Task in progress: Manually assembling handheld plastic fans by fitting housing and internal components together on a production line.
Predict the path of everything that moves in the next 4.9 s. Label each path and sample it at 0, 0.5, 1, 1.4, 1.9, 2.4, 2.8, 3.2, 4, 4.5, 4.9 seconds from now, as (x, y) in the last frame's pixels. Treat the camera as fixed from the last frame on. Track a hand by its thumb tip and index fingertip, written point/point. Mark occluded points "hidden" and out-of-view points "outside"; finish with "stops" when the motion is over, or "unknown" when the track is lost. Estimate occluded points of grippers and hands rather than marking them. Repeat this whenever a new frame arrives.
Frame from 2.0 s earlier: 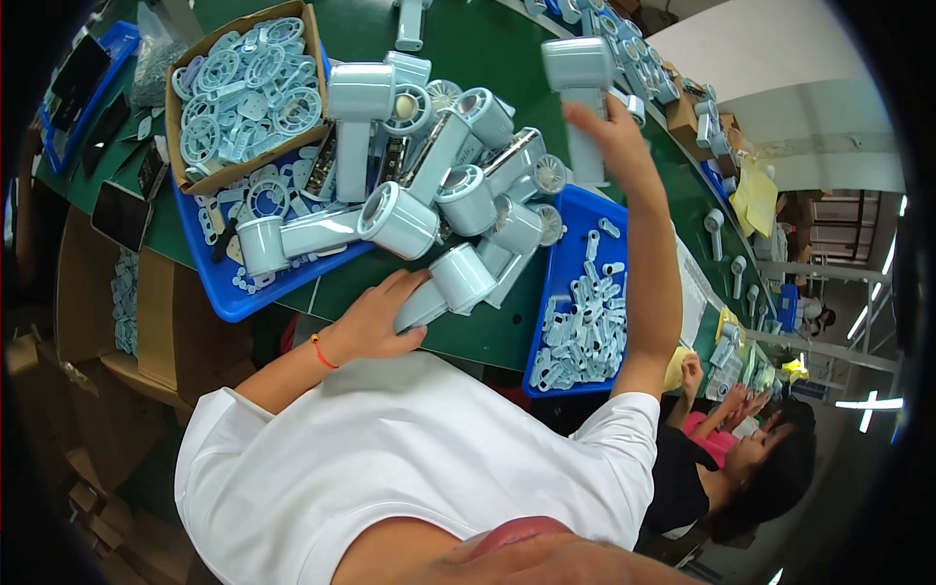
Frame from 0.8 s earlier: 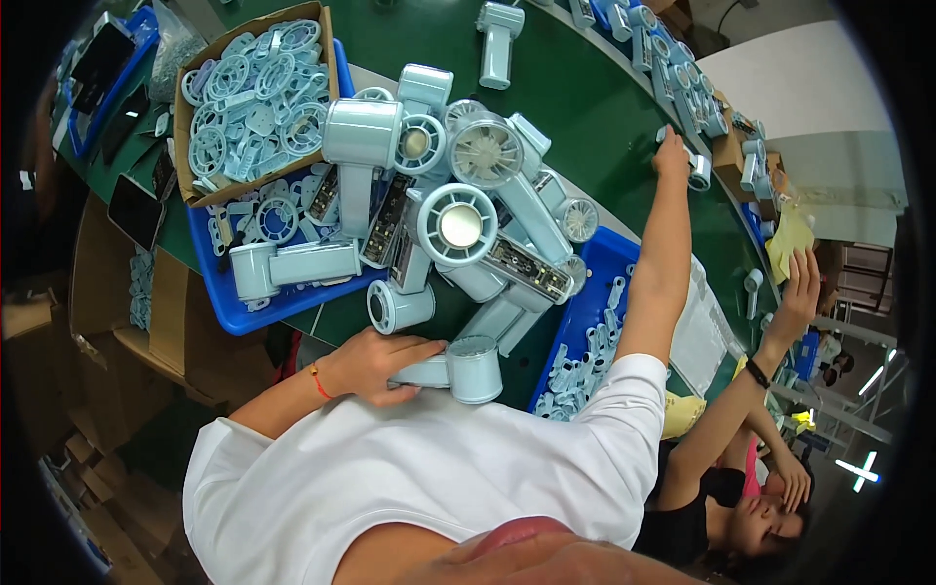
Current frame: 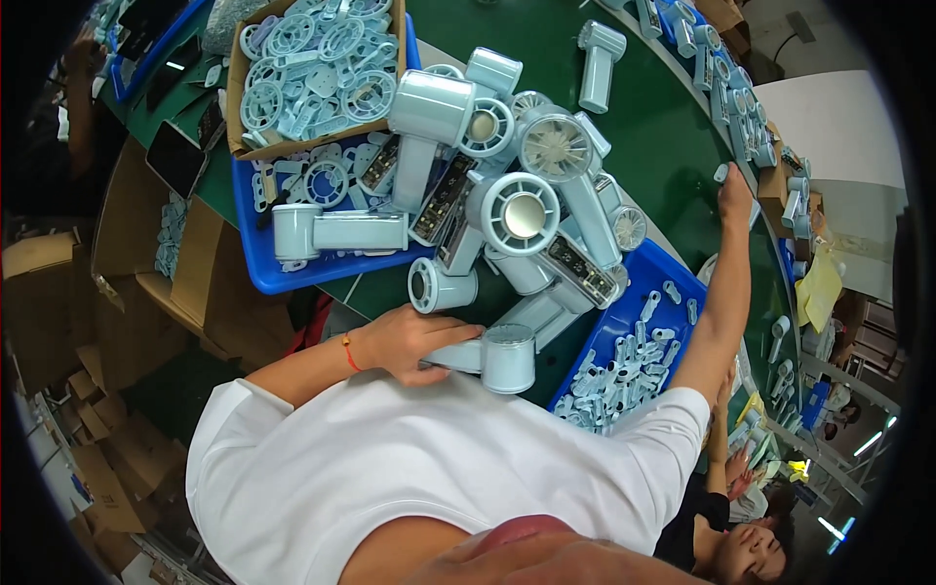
light blue handheld fan: (739, 193) (333, 157) (345, 178) stops
light blue handheld fan: (490, 358) (499, 354) (479, 358) (476, 368) (471, 341) (474, 331) (464, 335) (469, 329) (490, 357) (507, 452) (493, 434)
left hand: (441, 366)/(479, 328) (453, 365)/(492, 331) (449, 366)/(482, 334) (423, 402)/(463, 351) (448, 386)/(466, 342) (445, 372)/(465, 337) (438, 385)/(449, 322) (431, 372)/(448, 309) (437, 378)/(470, 332) (435, 340)/(433, 340) (436, 342)/(434, 341)
right hand: (726, 182)/(732, 167) (331, 274)/(285, 256) (339, 295)/(301, 264) (469, 442)/(496, 414) (478, 399)/(492, 331) (481, 368)/(496, 322) (467, 359)/(460, 334) (444, 367)/(457, 332) (441, 373)/(475, 324) (467, 400)/(492, 399) (470, 393)/(495, 399)

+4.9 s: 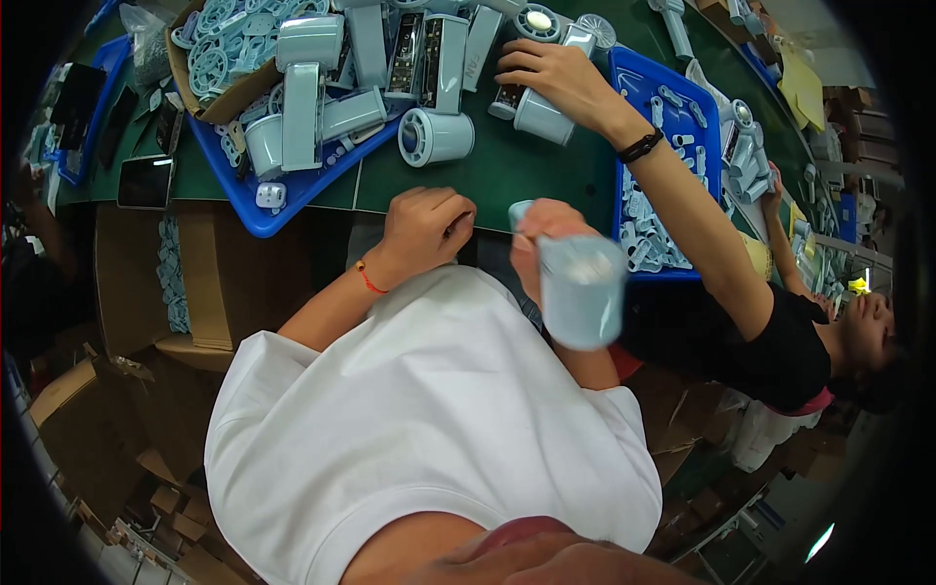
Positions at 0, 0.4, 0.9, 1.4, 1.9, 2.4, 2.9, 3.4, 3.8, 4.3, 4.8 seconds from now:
light blue handheld fan: (570, 275) (543, 227) (517, 256) (516, 259) (555, 231) (552, 221) (535, 256) (502, 309) (507, 309) (496, 309) (546, 263)
light blue handheld fan: hidden hidden outside outside (575, 25) (564, 50) stops
light blue handheld fan: hidden hidden outside outside outside outside (338, 96) outside outside outside outside
light blue handheld fan: hidden hidden outside outside outside outside outside outside outside (534, 21) (512, 47)
left hand: (464, 220)/(462, 218) (462, 213)/(464, 211) (547, 77)/(547, 72) outside (582, 38)/(540, 28) outside (342, 174)/(350, 73) (378, 35)/outside outside (549, 35)/outside outside
right hand: (523, 240)/(552, 232) (497, 223)/(515, 211) (495, 245)/(510, 202) (506, 236)/(491, 231) (504, 240)/(513, 217) (501, 231)/(521, 200) (506, 235)/(516, 220) (485, 264)/(499, 254) (486, 266)/(502, 254) (480, 266)/(493, 250) (501, 242)/(520, 224)

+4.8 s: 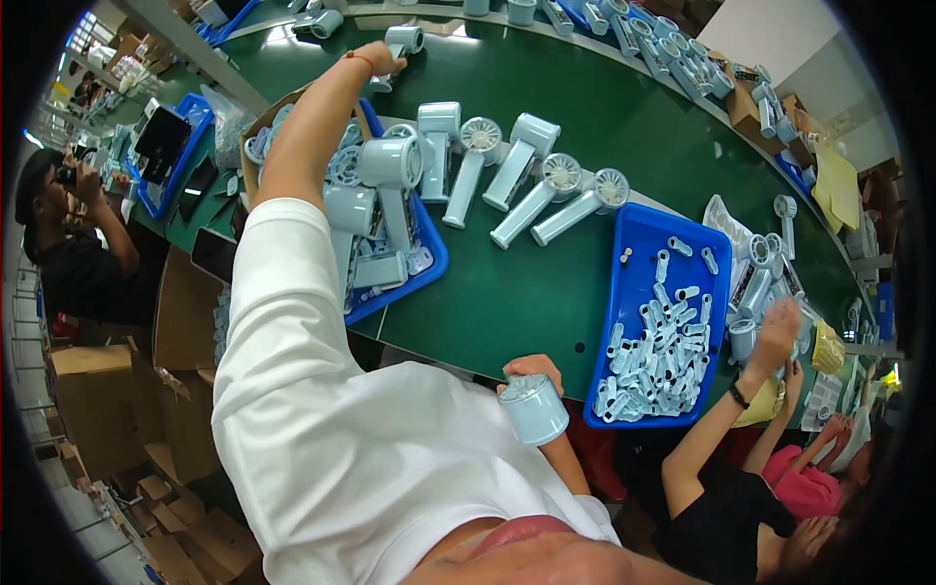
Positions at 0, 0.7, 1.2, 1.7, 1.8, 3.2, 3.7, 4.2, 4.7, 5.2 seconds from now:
light blue handheld fan: (531, 405) (537, 390) (531, 385) (544, 321) (550, 313) (541, 314) (538, 314) (531, 311) (491, 306) (490, 309)
light blue handheld fan: (396, 50) (538, 146) (489, 215) stops
left hand: (417, 61)/(395, 57) (531, 188)/(509, 141) (607, 160)/(596, 132) (602, 127)/(590, 117) (576, 160)/(567, 163) (500, 365)/(520, 297) (499, 366)/(514, 299) (502, 363)/(506, 299) (487, 352)/(510, 315) (496, 368)/(505, 313)
right hand: (498, 381)/(515, 370) (503, 375)/(513, 364) (498, 375)/(511, 360) (511, 356)/(532, 323) (510, 364)/(532, 323) (511, 351)/(523, 322) (514, 353)/(523, 318) (507, 351)/(520, 317) stops

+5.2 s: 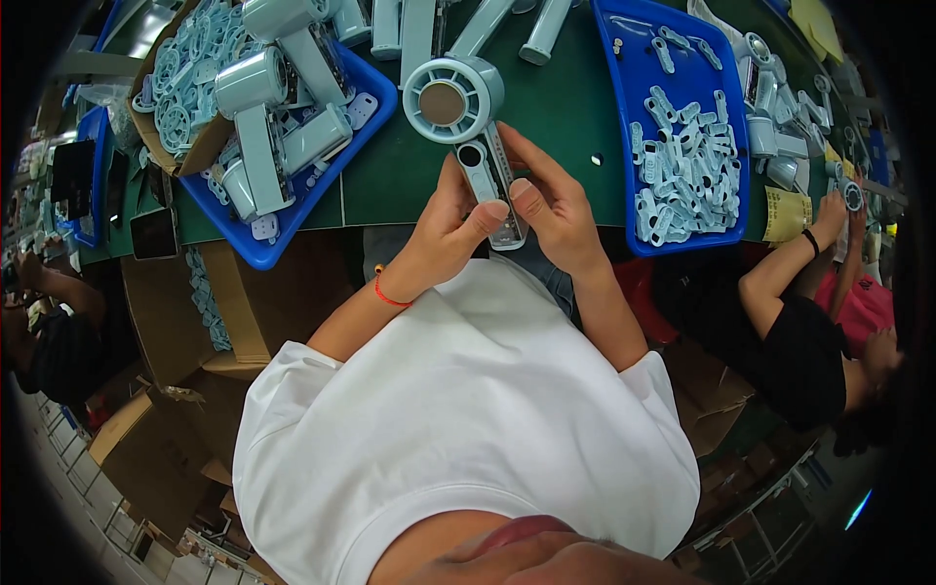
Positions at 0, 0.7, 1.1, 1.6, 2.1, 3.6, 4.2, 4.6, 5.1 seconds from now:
light blue handheld fan: (468, 135) (540, 153) (628, 220) (502, 181) (496, 185) (484, 164) outside outside outside
left hand: (503, 205)/(489, 139) (510, 212)/(503, 135) (477, 185)/(478, 173) (458, 233)/(464, 234) (494, 205)/(502, 159) (435, 159)/(418, 114) outside outside outside
right hand: (511, 188)/(502, 131) (492, 199)/(499, 136) (541, 198)/(582, 176) (485, 205)/(496, 168) (510, 213)/(519, 162) (502, 222)/(517, 154) (639, 152)/(652, 114) (630, 166)/(635, 147) (644, 72)/(653, 53)

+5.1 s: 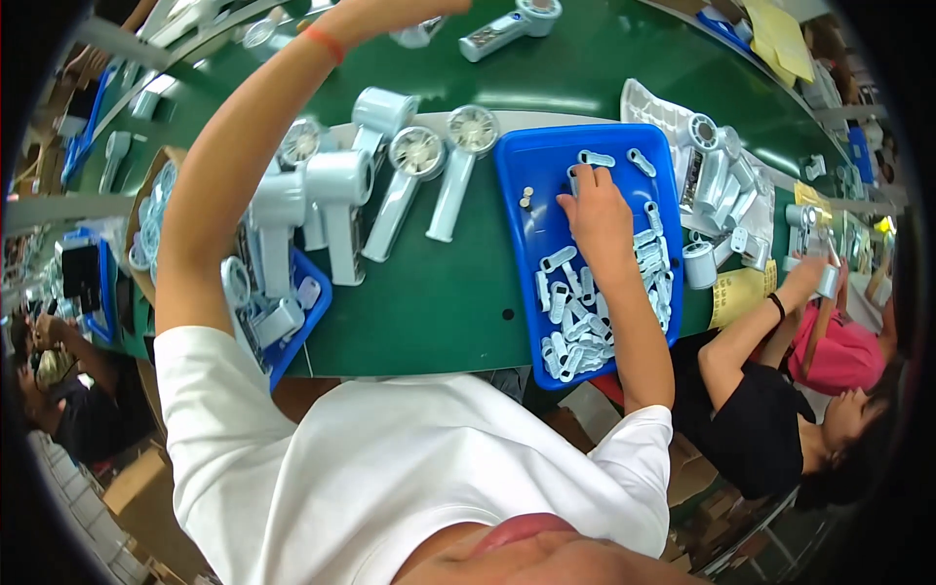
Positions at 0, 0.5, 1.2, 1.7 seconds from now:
light blue handheld fan: (421, 28) (479, 172) (492, 211) (492, 211)
light blue handheld fan: (271, 34) (271, 34) (367, 47) hidden
small light blue button panel: (575, 180) (558, 206) (580, 276) (457, 325)
left hand: (451, 11)/(419, 9) (482, 223)/(457, 175) (363, 23)/(361, 18) unknown
right hand: (566, 197)/(575, 174) (559, 213)/(556, 186) (575, 270)/(570, 246) (467, 327)/(457, 285)

